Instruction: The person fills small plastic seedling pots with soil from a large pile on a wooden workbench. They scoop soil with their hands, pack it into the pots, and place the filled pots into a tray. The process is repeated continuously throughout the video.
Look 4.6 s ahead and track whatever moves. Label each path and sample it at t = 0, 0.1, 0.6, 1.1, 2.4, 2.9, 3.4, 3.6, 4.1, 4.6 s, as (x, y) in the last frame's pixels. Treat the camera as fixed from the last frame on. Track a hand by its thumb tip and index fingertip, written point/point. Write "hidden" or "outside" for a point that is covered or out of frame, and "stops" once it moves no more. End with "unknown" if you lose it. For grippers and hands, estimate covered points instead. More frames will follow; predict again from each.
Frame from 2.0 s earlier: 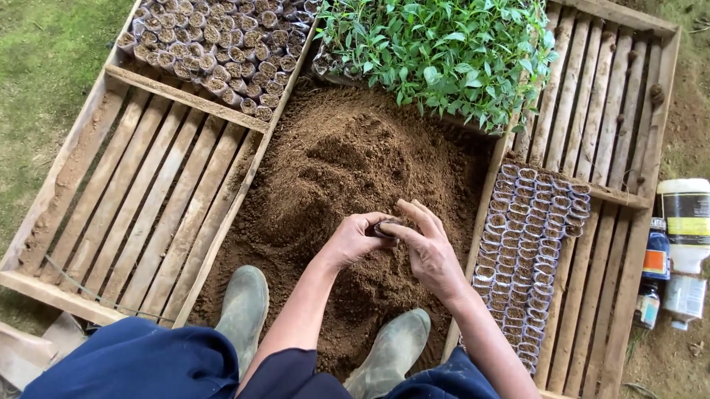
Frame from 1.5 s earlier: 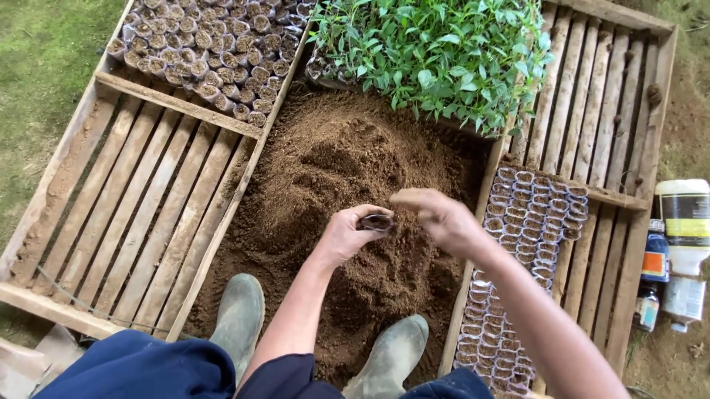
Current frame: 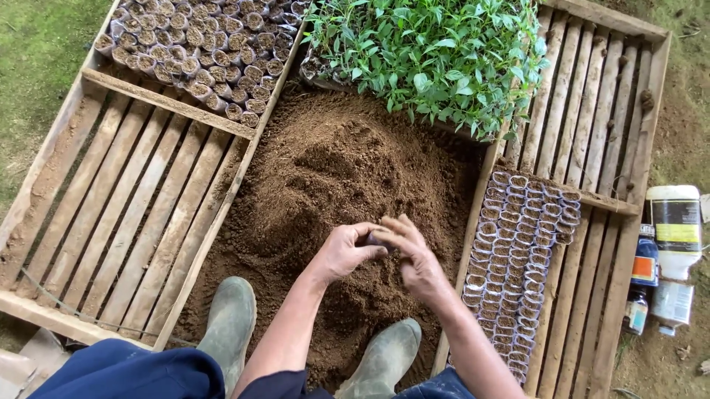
small plastic seedling pot: (376, 239) (374, 244) (385, 238) (379, 269) (367, 234) (371, 242) (373, 250) (370, 251) (390, 255) (490, 251)
left hand: (385, 256)/(389, 236) (385, 257)/(388, 237) (389, 243)/(393, 224) (373, 256)/(390, 247) (378, 245)/(385, 224) (384, 256)/(386, 232) (387, 264)/(393, 238) (384, 267)/(389, 247) (387, 273)/(398, 231) (385, 269)/(392, 217)
right hand: (409, 258)/(371, 233) (406, 263)/(370, 239) (399, 245)/(393, 240) (391, 262)/(387, 262) (427, 233)/(414, 207) (402, 252)/(398, 248) (405, 264)/(370, 245) (403, 270)/(366, 247) (397, 273)/(394, 241) (486, 264)/(488, 246)

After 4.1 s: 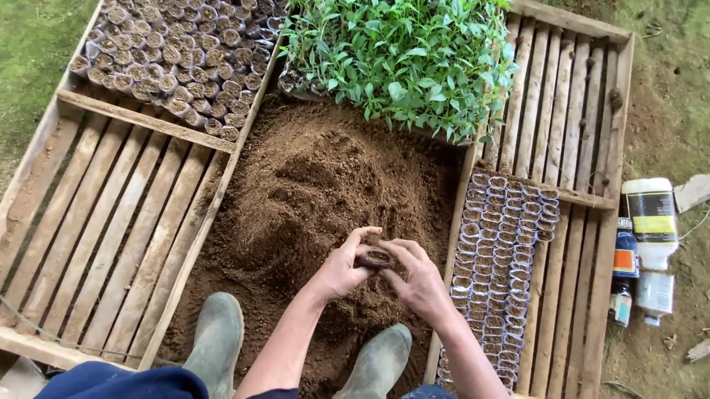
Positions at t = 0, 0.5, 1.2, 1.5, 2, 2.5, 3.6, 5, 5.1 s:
small plastic seedling pot: (375, 258) (473, 249) (547, 251) (544, 249) (546, 251) (546, 244) stops
left hand: (373, 277)/(381, 234) (371, 272)/(375, 220) (347, 242)/(345, 207) (349, 243)/(347, 211) (345, 247)/(350, 213) (351, 246)/(351, 227) (341, 259)/(340, 231) (380, 262)/(376, 253) (378, 259)/(374, 251)
right hand: (383, 276)/(379, 244) (470, 262)/(472, 244) (542, 263)/(548, 251) (537, 256)/(550, 245) (534, 255)/(555, 246) (583, 384)/(586, 372) outside (390, 259)/(389, 256) (386, 257)/(385, 258)

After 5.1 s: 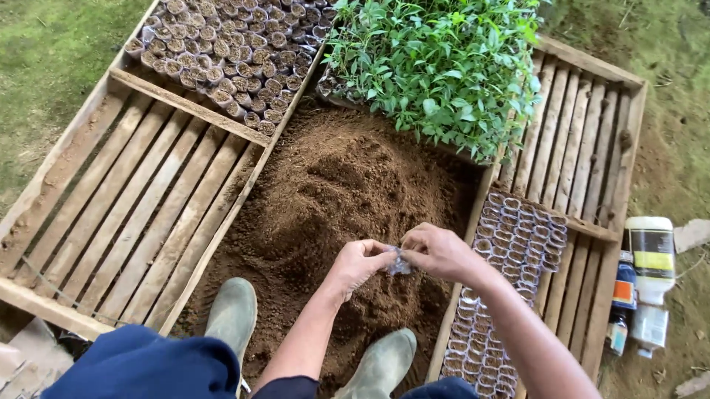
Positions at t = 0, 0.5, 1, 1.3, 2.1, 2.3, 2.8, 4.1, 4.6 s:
small plastic seedling pot: (398, 262) (384, 245) (375, 261) (377, 256) (375, 263) (374, 265) (378, 283) (345, 237) (344, 238)
left hand: (399, 258)/(394, 251) (382, 248)/(379, 246) (386, 254)/(384, 247) (381, 259)/(375, 254) (380, 263)/(374, 259) (373, 273)/(377, 257) (371, 279)/(367, 282) (346, 252)/(347, 250) (345, 250)/(345, 249)
right hand: (408, 257)/(406, 258) (401, 244)/(393, 239) (385, 257)/(385, 259) (397, 251)/(394, 242) (381, 266)/(382, 261) (382, 269)/(382, 265) (383, 273)/(382, 268) (393, 261)/(391, 259) (405, 238)/(400, 234)

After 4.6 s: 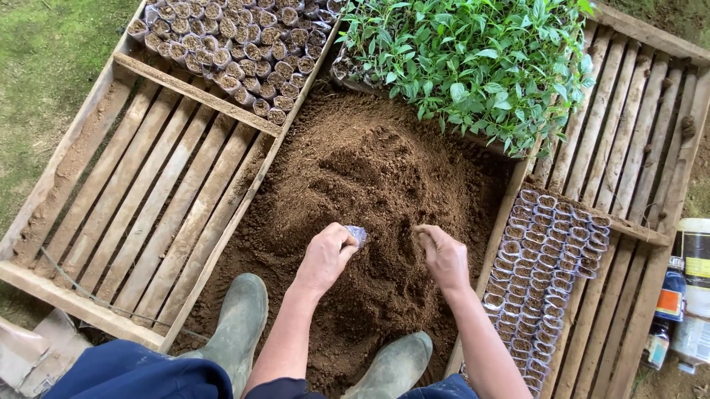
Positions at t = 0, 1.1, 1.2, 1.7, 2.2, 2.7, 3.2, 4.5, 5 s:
right hand: (421, 237)/(416, 232) (382, 275)/(373, 271) (389, 278)/(382, 275) (412, 250)/(408, 252) (418, 253)/(418, 245) (407, 241)/(401, 238) (395, 279)/(382, 267) (390, 273)/(387, 271) (413, 257)/(413, 256)

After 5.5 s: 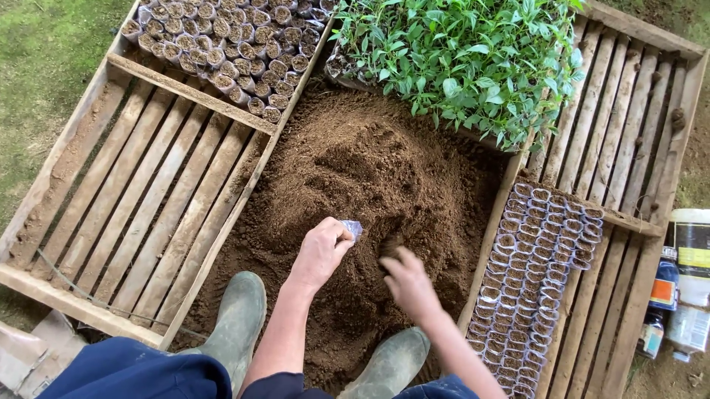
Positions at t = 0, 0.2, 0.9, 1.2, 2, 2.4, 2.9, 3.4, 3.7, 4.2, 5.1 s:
small plastic seedling pot: (351, 231) (352, 231) (351, 230) (350, 229) (359, 237) (370, 240) (371, 254) (381, 259) stops
left hand: (352, 244)/(352, 241) (353, 245)/(353, 242) (353, 244)/(352, 242) (350, 243)/(351, 241) (360, 250)/(361, 247) (367, 258)/(367, 256) (372, 265)/(371, 264) (379, 271)/(378, 272) (377, 271)/(375, 269) (385, 271)/(381, 271) (369, 257)/(376, 259)
right hand: (387, 278)/(381, 262) (391, 273)/(382, 266) (416, 265)/(412, 258) (419, 250)/(417, 246) (407, 259)/(406, 258) (389, 258)/(381, 240) (397, 280)/(392, 271) (412, 249)/(405, 242) (399, 245)/(391, 240) (396, 267)/(382, 258) (393, 263)/(387, 261)

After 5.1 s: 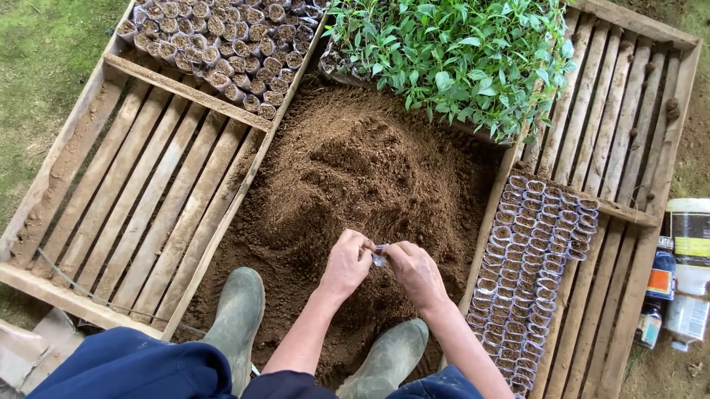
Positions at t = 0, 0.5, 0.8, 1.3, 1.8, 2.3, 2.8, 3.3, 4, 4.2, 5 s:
left hand: (366, 251)/(373, 253) (363, 256)/(373, 256) (359, 253)/(371, 256) (359, 256)/(370, 257) (365, 250)/(376, 245) (372, 255)/(381, 247) (374, 261)/(382, 251) (380, 256)/(383, 242) (386, 270)/(389, 221) (389, 268)/(393, 241) (391, 258)/(393, 234)
right hand: (390, 256)/(383, 255) (385, 256)/(379, 257) (381, 260)/(378, 261) (381, 262)/(380, 263) (391, 255)/(387, 247) (382, 289)/(380, 274) (392, 267)/(385, 251) (388, 268)/(383, 252) (398, 259)/(391, 255) (402, 259)/(390, 255) (401, 290)/(404, 268)

